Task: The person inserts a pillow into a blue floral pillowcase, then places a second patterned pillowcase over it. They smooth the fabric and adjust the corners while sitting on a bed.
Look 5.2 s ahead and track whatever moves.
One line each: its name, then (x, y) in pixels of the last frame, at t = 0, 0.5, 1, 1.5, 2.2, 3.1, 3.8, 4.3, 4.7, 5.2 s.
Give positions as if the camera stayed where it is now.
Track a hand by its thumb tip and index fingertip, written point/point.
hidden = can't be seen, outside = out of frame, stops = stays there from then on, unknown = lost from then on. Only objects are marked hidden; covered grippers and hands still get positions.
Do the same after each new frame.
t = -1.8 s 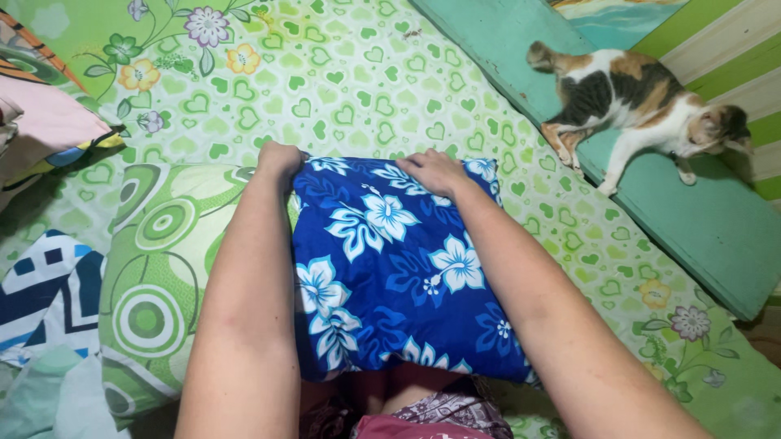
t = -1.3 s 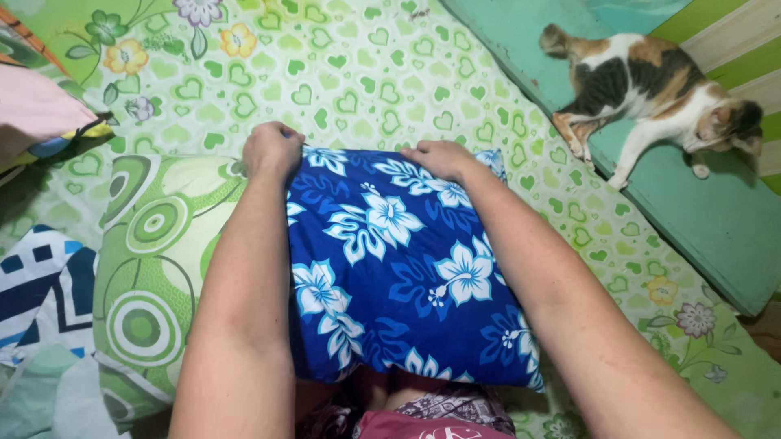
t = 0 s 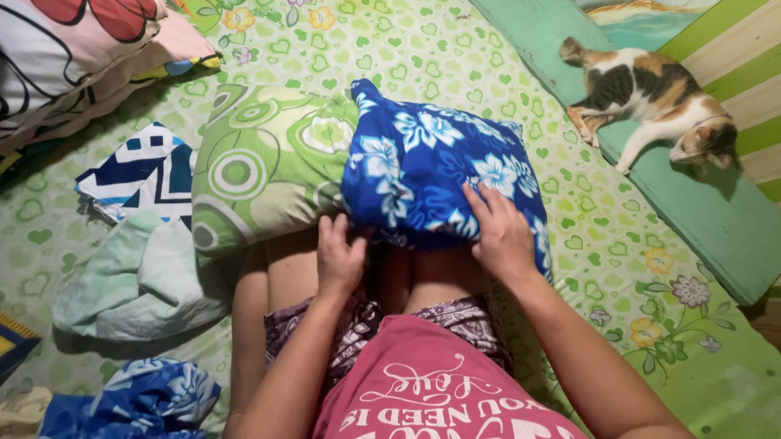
blue floral pillowcase: (439, 171) (490, 133) (493, 158) (506, 170) (513, 157) (505, 159) (500, 163) (481, 163) (486, 163) (463, 60)
pillow in green circle-patterned case: (275, 165) (317, 204) (312, 206) (320, 208) (346, 212) (336, 211) (328, 203) (331, 203) (329, 201) (279, 12)
left hand: (359, 234)/(350, 214) (451, 224)/(449, 215) (439, 263)/(435, 245) (279, 219)/(252, 196) (334, 250)/(300, 209) (303, 305)/(310, 243) (362, 294)/(372, 233) (225, 170)/(194, 158) (262, 137)/(213, 122) outside
right hand: (485, 236)/(466, 185) (523, 120)/(518, 113) (536, 204)/(526, 165) (429, 261)/(432, 245) (475, 214)/(478, 207) (437, 263)/(457, 236) (409, 262)/(424, 243) (396, 89)/(405, 81) (407, 116)/(407, 106) outside

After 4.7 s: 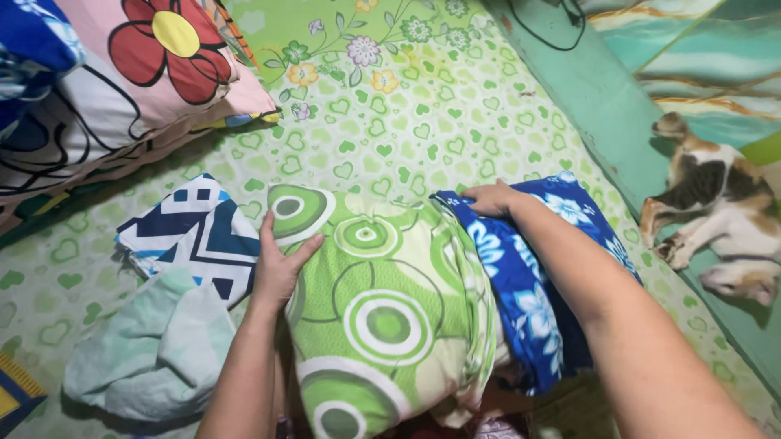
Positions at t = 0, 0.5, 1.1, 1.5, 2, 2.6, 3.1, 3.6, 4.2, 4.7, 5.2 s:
blue floral pillowcase: (543, 274) (544, 191) (570, 263) (596, 285) (629, 287) (584, 317) (593, 286) (599, 275) (501, 269) (500, 246) (507, 257)
pillow in green circle-patterned case: (372, 299) (360, 126) (321, 207) (336, 233) (332, 240) (328, 239) (326, 237) (317, 236) (259, 211) (266, 168) (309, 221)
left hand: (319, 243)/(271, 214) (300, 82)/(264, 44) (430, 211)/(433, 153) (447, 239)/(447, 205) (427, 240)/(432, 219) (405, 206)/(400, 185) (433, 232)/(427, 211) (437, 216)/(424, 214) (332, 193)/(322, 192) (332, 149)/(332, 138) (301, 300)/(302, 287)
right hand: (462, 210)/(461, 195) (519, 106)/(531, 97) (496, 214)/(493, 167) (487, 236)/(475, 215) (428, 231)/(429, 219) (510, 277)/(474, 231) (440, 233)/(441, 219) (457, 267)/(442, 205) (579, 280)/(577, 214) (648, 237)/(649, 206) (578, 341)/(573, 311)

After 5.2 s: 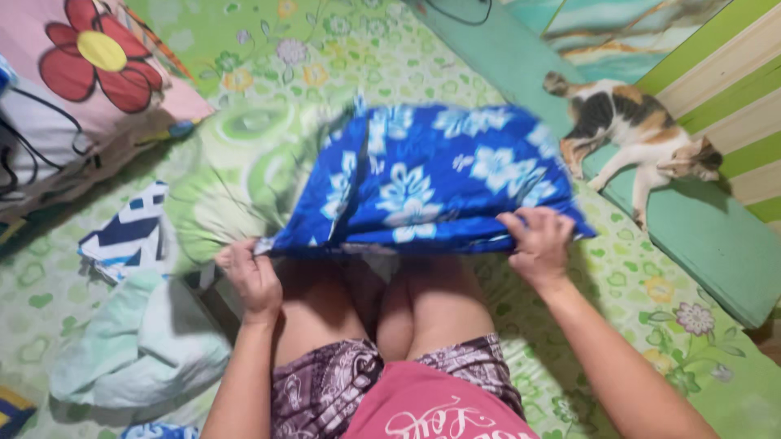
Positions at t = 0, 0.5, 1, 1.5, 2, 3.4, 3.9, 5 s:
blue floral pillowcase: (433, 177) (434, 196) (415, 198) (418, 201) (422, 188) (426, 186) (416, 227) (408, 221)
pillow in green circle-patterned case: (250, 177) (256, 192) (258, 176) (247, 177) (268, 186) (254, 169) (239, 185) (237, 195)
left hand: (260, 252)/(259, 240) (318, 215)/(305, 188) (257, 131)/(247, 140) (320, 115)/(302, 111) (329, 125)/(338, 117) (321, 209)/(295, 151) (293, 217)/(264, 185) (282, 248)/(263, 238)
right hand: (510, 240)/(500, 215) (438, 203)/(440, 187) (351, 117)/(371, 124) (364, 125)/(370, 127) (377, 140)/(389, 134) (303, 262)/(326, 244) (241, 309)/(253, 291) (338, 296)/(347, 243)

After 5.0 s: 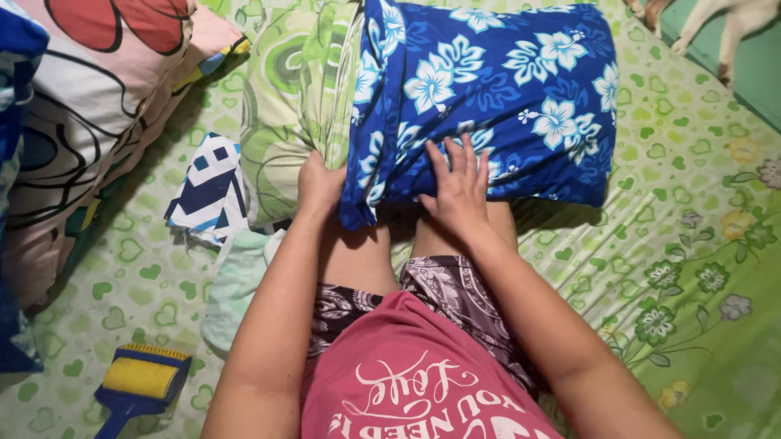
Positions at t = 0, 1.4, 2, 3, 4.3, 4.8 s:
blue floral pillowcase: (482, 110) (474, 119) (489, 112) (471, 67) (485, 135) (468, 136)
pillow in green circle-patterned case: (297, 116) (304, 140) (305, 110) (307, 20) (283, 87) (282, 100)
left hand: (354, 162)/(331, 156) (324, 199)/(323, 193) (332, 186)/(307, 177) outside (306, 146)/(296, 129) (310, 172)/(310, 161)
right hand: (421, 198)/(425, 144) (377, 221)/(378, 222) (411, 145)/(403, 118) outside (381, 171)/(367, 161) (328, 194)/(308, 176)

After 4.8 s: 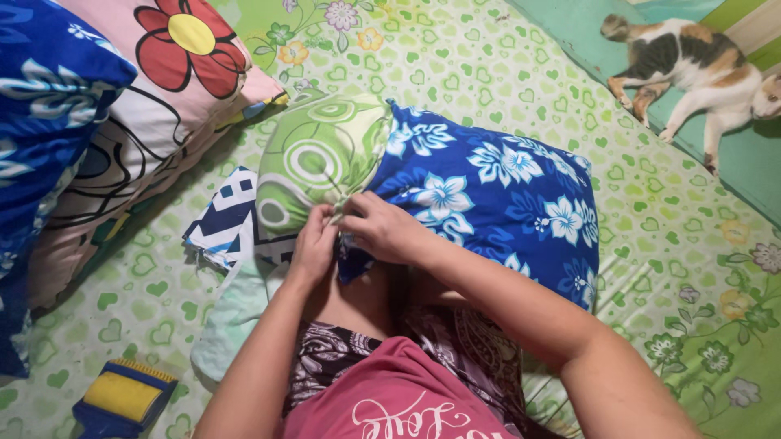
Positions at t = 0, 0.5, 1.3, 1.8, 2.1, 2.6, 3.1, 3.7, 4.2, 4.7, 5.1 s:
blue floral pillowcase: (482, 201) (480, 209) (510, 202) (478, 190) (467, 184) (466, 200) (548, 123) (523, 147) (506, 147) (512, 145) (516, 155)
pillow in green circle-patterned case: (320, 159) (317, 163) (317, 164) (313, 139) (312, 158) (321, 153) (304, 73) (277, 137) (273, 141) (280, 155) (282, 146)
left hand: (335, 221)/(335, 211) (343, 210)/(338, 192) (335, 196)/(336, 186) (362, 113)/(361, 103) (330, 92)/(324, 102) (356, 81)/(349, 92) (354, 117)/(339, 58) (271, 138)/(271, 117) (270, 141)/(271, 143) (231, 142)/(232, 148) (238, 139)/(223, 136)
right hand: (352, 243)/(338, 225) (388, 172)/(377, 168) (349, 177)/(342, 167) (425, 137)/(422, 101) (397, 138)/(388, 110) (393, 106)/(413, 111) (390, 162)/(405, 115) (334, 160)/(327, 145) (310, 176)/(298, 135) (330, 160)/(306, 147) (331, 190)/(318, 145)

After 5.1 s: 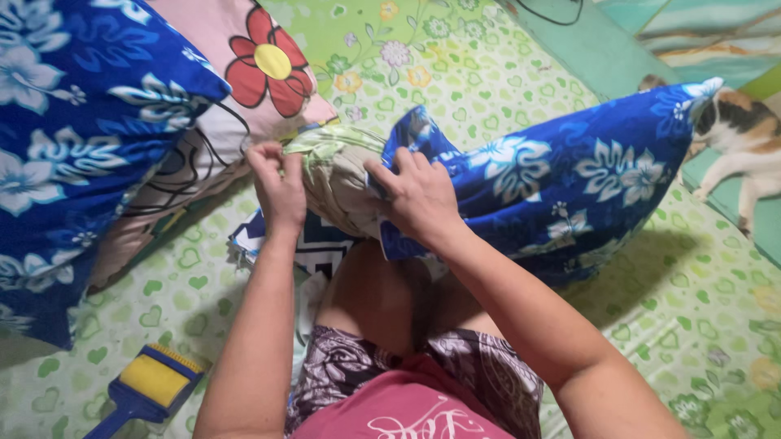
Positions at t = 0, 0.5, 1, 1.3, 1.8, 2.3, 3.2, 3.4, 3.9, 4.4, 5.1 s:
blue floral pillowcase: (543, 189) (546, 197) (541, 182) (545, 166) (525, 169) (505, 163) (507, 157) (506, 150) (507, 154) (497, 157) (512, 213)
pillow in green circle-patterned case: (330, 165) (339, 167) (377, 139) (401, 125) (390, 126) (373, 113) (378, 110) (375, 106) (374, 111) (362, 127) (361, 206)
left hand: (294, 154)/(281, 151) (354, 182)/(342, 153) (404, 195)/(369, 142) (436, 223)/(431, 187) (436, 193)/(408, 182) (381, 177)/(368, 187) (388, 185)/(373, 191) (379, 184)/(364, 193) (379, 186)/(364, 197) (375, 189)/(364, 193) (412, 299)/(391, 271)
right hand: (370, 205)/(366, 163) (342, 178)/(339, 157) (390, 146)/(410, 89) (457, 198)/(481, 159) (564, 234)/(590, 226) (619, 242)/(626, 246) (573, 180)/(606, 172) (498, 179)/(518, 155) (461, 158)/(487, 130) (459, 185)/(443, 168) (433, 269)/(421, 239)

